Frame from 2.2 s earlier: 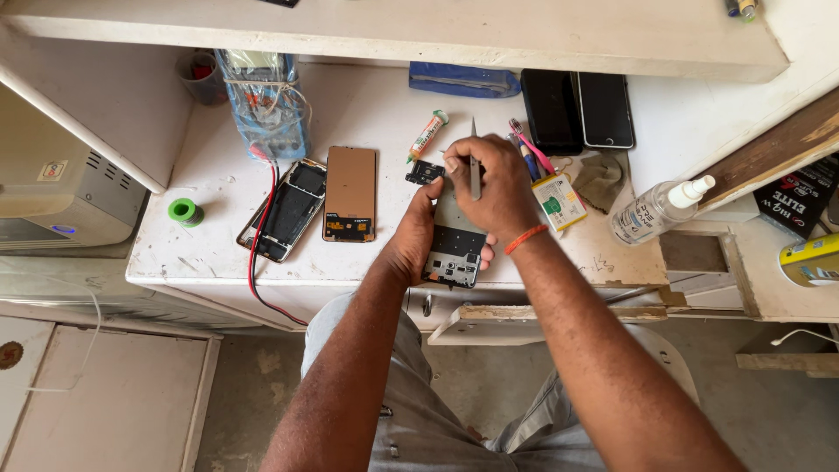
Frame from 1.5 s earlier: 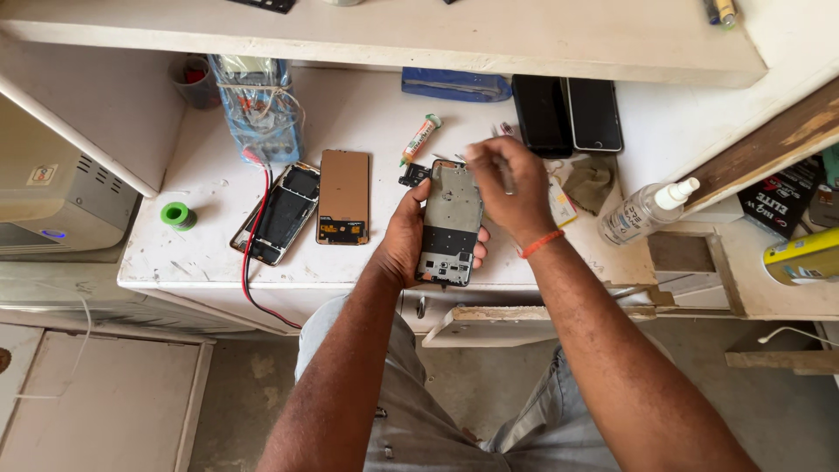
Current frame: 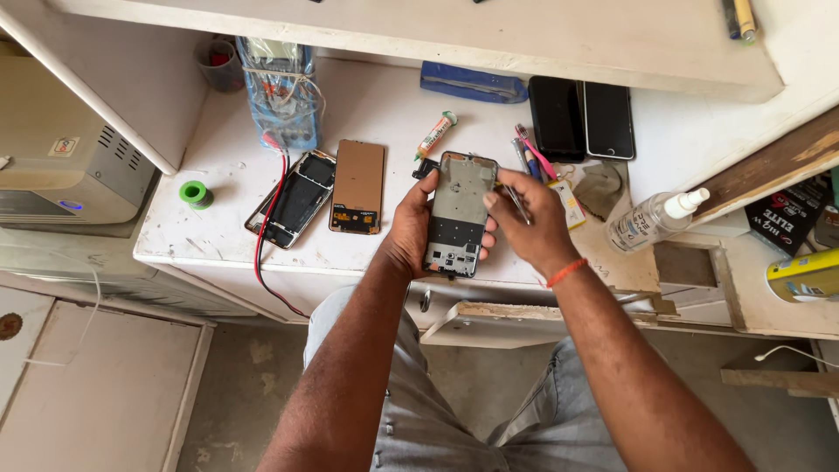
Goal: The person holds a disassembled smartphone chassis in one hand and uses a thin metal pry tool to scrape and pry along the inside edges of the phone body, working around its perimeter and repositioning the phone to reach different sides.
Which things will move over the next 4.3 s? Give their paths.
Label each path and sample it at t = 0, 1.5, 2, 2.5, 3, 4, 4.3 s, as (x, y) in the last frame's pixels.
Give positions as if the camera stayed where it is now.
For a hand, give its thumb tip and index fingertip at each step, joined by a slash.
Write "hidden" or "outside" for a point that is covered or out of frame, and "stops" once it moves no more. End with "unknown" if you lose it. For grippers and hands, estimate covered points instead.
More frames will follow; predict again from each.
thin metal pry tool: (516, 203) (488, 210) (491, 204) (481, 203) (479, 210) (463, 234) (469, 234)
left hand: (434, 156)/(499, 187) (442, 161)/(476, 181) (425, 149)/(476, 176) (416, 150)/(475, 178) (429, 153)/(473, 176) (439, 164)/(477, 183) (435, 160)/(475, 180)
right hand: (486, 198)/(485, 180) (468, 204)/(470, 187) (474, 198)/(473, 187) (463, 199)/(460, 182) (459, 205)/(457, 193) (448, 228)/(445, 216) (460, 230)/(459, 226)

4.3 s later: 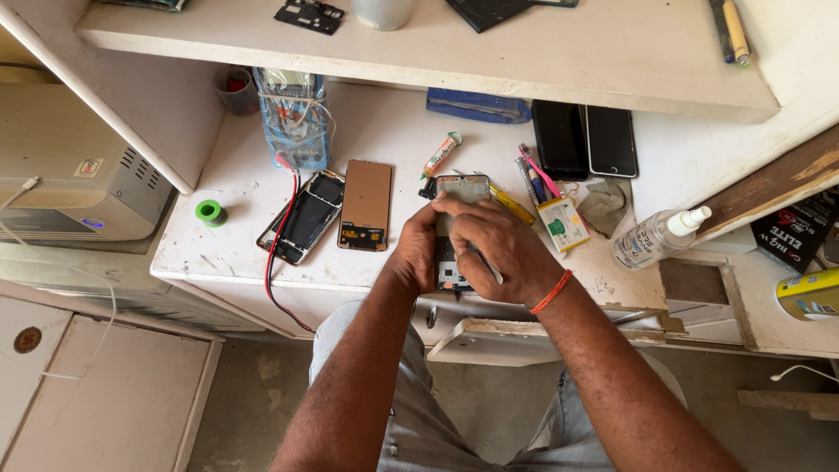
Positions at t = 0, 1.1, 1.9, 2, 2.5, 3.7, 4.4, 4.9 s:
thin metal pry tool: (478, 254) (490, 231) (492, 212) (493, 212) (504, 203) (507, 198) (496, 204) (475, 230)
left hand: (446, 182)/(485, 202) (420, 169)/(491, 195) (434, 184)/(482, 209) (434, 184)/(483, 211) (432, 186)/(477, 214) (432, 191)/(482, 214) (437, 191)/(477, 220) (433, 192)/(470, 212)
right hand: (470, 251)/(468, 247) (579, 205)/(484, 209) (470, 206)/(475, 194) (471, 203)/(476, 192) (476, 198)/(480, 190) (478, 194)/(483, 186) (468, 195)/(473, 190) (456, 215)/(461, 210)

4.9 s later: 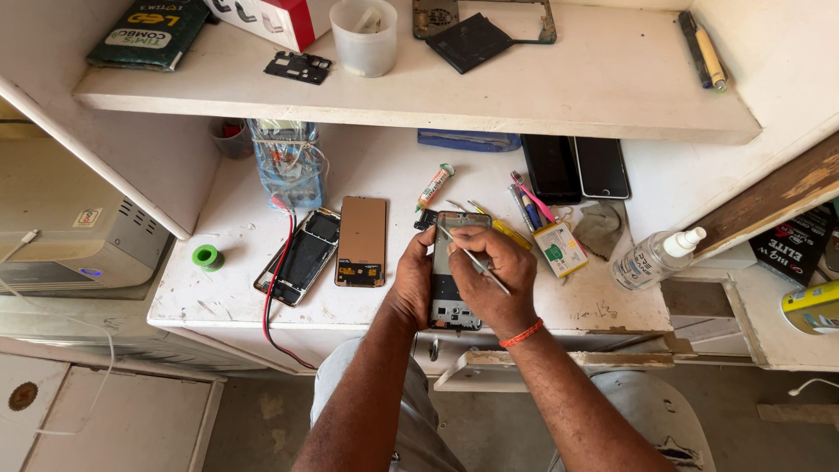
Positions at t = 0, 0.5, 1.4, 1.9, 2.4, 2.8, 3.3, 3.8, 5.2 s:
disassembled smartphone chassis: (454, 270) (456, 268) (455, 270) (455, 270) (452, 272) (451, 270) (450, 270) (448, 264) (433, 260)
thin metal pry tool: (475, 261) (468, 280) (476, 250) (476, 249) (473, 259) (469, 269) (472, 281) (488, 339) (466, 353)
left hand: (431, 224)/(469, 242) (428, 225)/(466, 241) (429, 224)/(468, 243) (428, 225)/(465, 241) (429, 225)/(464, 239) (424, 225)/(461, 236) (418, 227)/(466, 243) (407, 223)/(470, 233) (393, 227)/(447, 224)
right hand: (455, 247)/(459, 242) (449, 270)/(452, 264) (453, 239)/(457, 231) (453, 239)/(458, 233) (452, 247)/(457, 241) (448, 258)/(454, 254) (449, 269)/(456, 265) (462, 327)/(467, 316) (443, 344)/(448, 337)

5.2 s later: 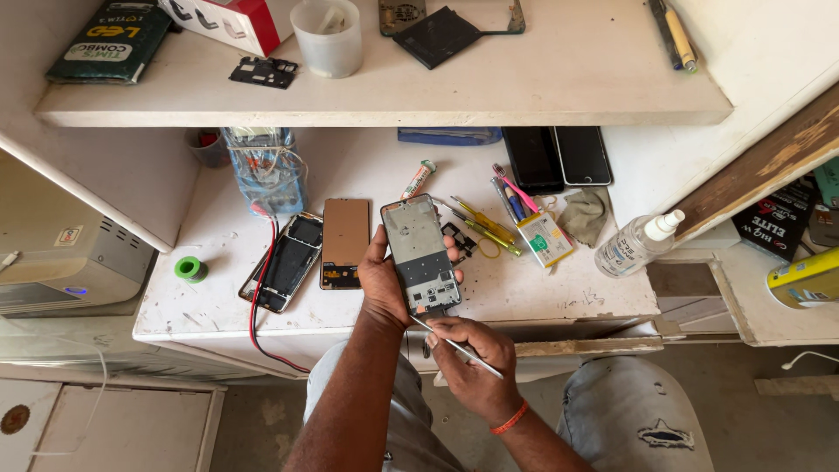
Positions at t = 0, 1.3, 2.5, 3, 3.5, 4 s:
left hand: (379, 224)/(433, 218) (350, 232)/(429, 212) (356, 227)/(433, 215) stops

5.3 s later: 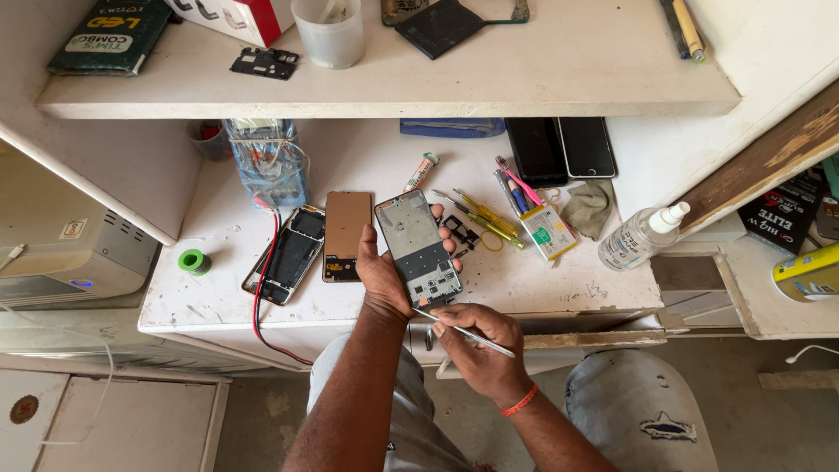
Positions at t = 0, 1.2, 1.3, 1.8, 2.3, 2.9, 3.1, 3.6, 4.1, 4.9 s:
thin metal pry tool: (464, 332) (449, 327) (445, 321) (456, 321) (461, 337) (463, 337) (462, 338) (462, 339) (459, 343) (445, 325)
left hand: (363, 221)/(437, 207) (372, 222)/(433, 207) stops
right hand: (440, 327)/(443, 319) (426, 315)/(431, 311) (423, 308)/(428, 304) (429, 307)/(434, 302) (438, 326)/(444, 321) (440, 329)/(445, 323) (438, 328)/(443, 324) (437, 330)/(442, 326) (435, 332)/(441, 326) (421, 309)/(427, 304)

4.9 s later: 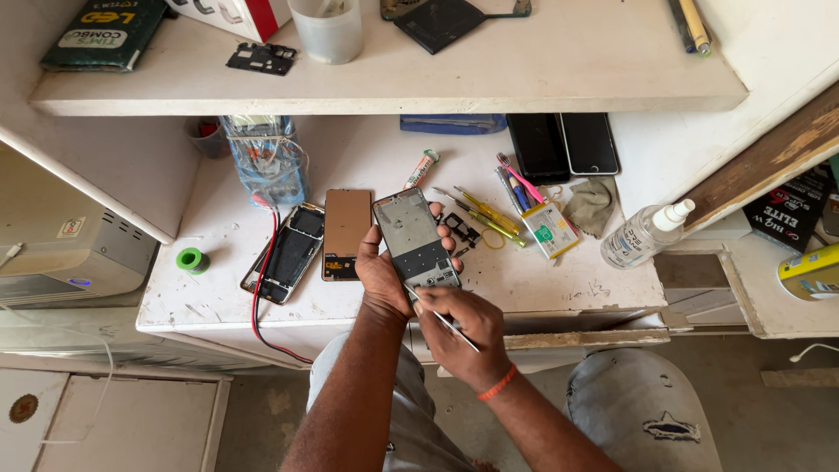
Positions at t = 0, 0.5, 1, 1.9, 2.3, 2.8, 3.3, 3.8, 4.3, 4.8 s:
disassembled smartphone chassis: (417, 245) (417, 246) (418, 244) (426, 249) (432, 258) (434, 258) (433, 259) (432, 257) (428, 250) (421, 247)
thin metal pry tool: (446, 323) (448, 333) (442, 312) (444, 290) (448, 244) (449, 238) (447, 242) (445, 264) (444, 300) (451, 343)
left hand: (375, 221)/(438, 206) (380, 222)/(439, 206) (384, 224)/(440, 206) (396, 220)/(449, 208) (399, 213)/(443, 219) (404, 214)/(443, 222) (402, 212)/(440, 219) (402, 211)/(450, 210) (389, 209)/(446, 202) (378, 208)/(447, 205)
right hand: (422, 306)/(427, 302) (426, 314)/(430, 315) (424, 297)/(425, 298) (424, 280)/(428, 277) (426, 233)/(432, 231) (424, 228)/(429, 222) (423, 233)/(430, 230) (423, 252)/(428, 248) (423, 288)/(429, 290) (425, 323)/(431, 326)

